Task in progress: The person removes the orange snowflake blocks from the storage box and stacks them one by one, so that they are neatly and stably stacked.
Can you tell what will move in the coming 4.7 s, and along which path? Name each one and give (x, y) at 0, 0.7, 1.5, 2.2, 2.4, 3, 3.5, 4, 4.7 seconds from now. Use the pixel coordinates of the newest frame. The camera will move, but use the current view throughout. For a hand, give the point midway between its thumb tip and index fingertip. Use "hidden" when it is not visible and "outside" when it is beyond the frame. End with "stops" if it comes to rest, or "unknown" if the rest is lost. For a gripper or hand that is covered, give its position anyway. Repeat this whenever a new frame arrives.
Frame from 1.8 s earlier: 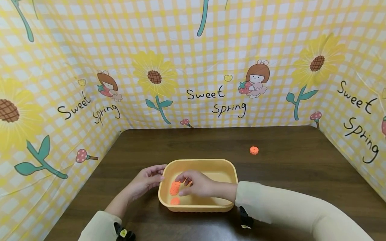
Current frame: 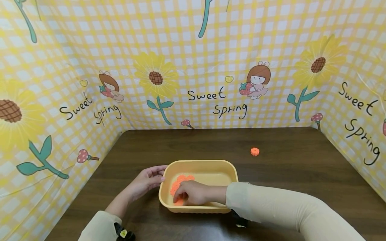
orange snowflake block: (179, 202) (180, 201) (181, 198) (188, 188) (191, 183) (203, 170) (216, 157) (230, 148) (249, 144)
right hand: (174, 201) (175, 201) (174, 198) (181, 186) (184, 182) (196, 169) (210, 157) (224, 149) (242, 144)

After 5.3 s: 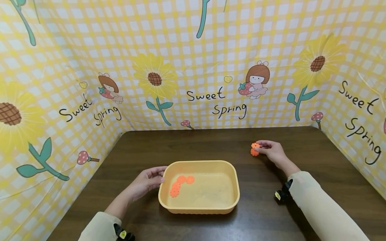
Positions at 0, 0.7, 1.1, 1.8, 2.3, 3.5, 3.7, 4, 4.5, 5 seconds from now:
right hand: (248, 145) (248, 148) (248, 149) (248, 150) (248, 150) (229, 143) (222, 145) (211, 151) (197, 160) (187, 172)

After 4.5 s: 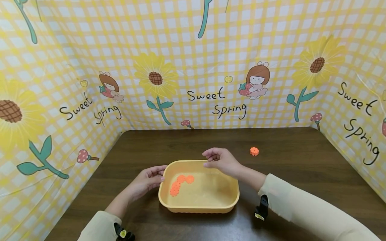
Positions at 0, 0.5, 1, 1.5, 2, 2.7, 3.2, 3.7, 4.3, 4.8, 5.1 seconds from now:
orange snowflake block: (189, 179) (189, 179) (189, 179) (190, 179) (192, 183) (193, 185) (193, 186) (193, 186) (194, 183) (194, 179) (197, 174)
right hand: (197, 160) (187, 171) (182, 179) (182, 181) (185, 184) (185, 185) (185, 186) (185, 186) (185, 184) (187, 178) (189, 173)

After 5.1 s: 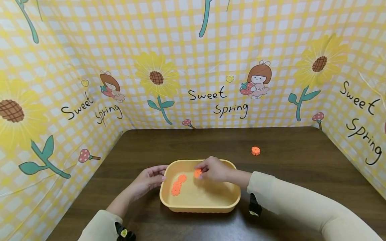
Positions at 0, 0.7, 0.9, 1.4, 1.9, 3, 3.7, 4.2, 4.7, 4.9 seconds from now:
orange snowflake block: (198, 173) (208, 158) (214, 152) (230, 145) (244, 142) (257, 145) (256, 148) stops
right hand: (190, 173) (201, 158) (206, 153) (223, 145) (236, 142) (249, 145) (248, 148) stops

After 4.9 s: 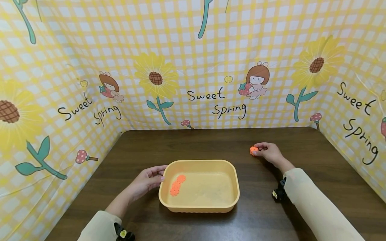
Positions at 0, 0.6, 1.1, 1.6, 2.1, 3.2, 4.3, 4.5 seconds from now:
right hand: (246, 149) (248, 146) (238, 145) (221, 146) (202, 155) (175, 178) (169, 191) (168, 192)

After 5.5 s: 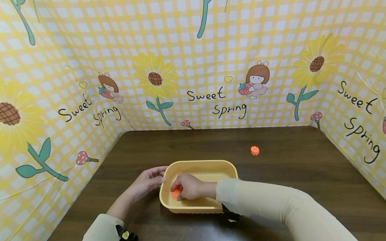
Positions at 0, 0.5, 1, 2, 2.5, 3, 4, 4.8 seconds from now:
orange snowflake block: (176, 193) (175, 194) (176, 194) (180, 183) (188, 175) (198, 168) (226, 149) (246, 142)
right hand: (169, 195) (169, 195) (169, 195) (174, 183) (183, 175) (193, 166) (220, 150) (240, 143)

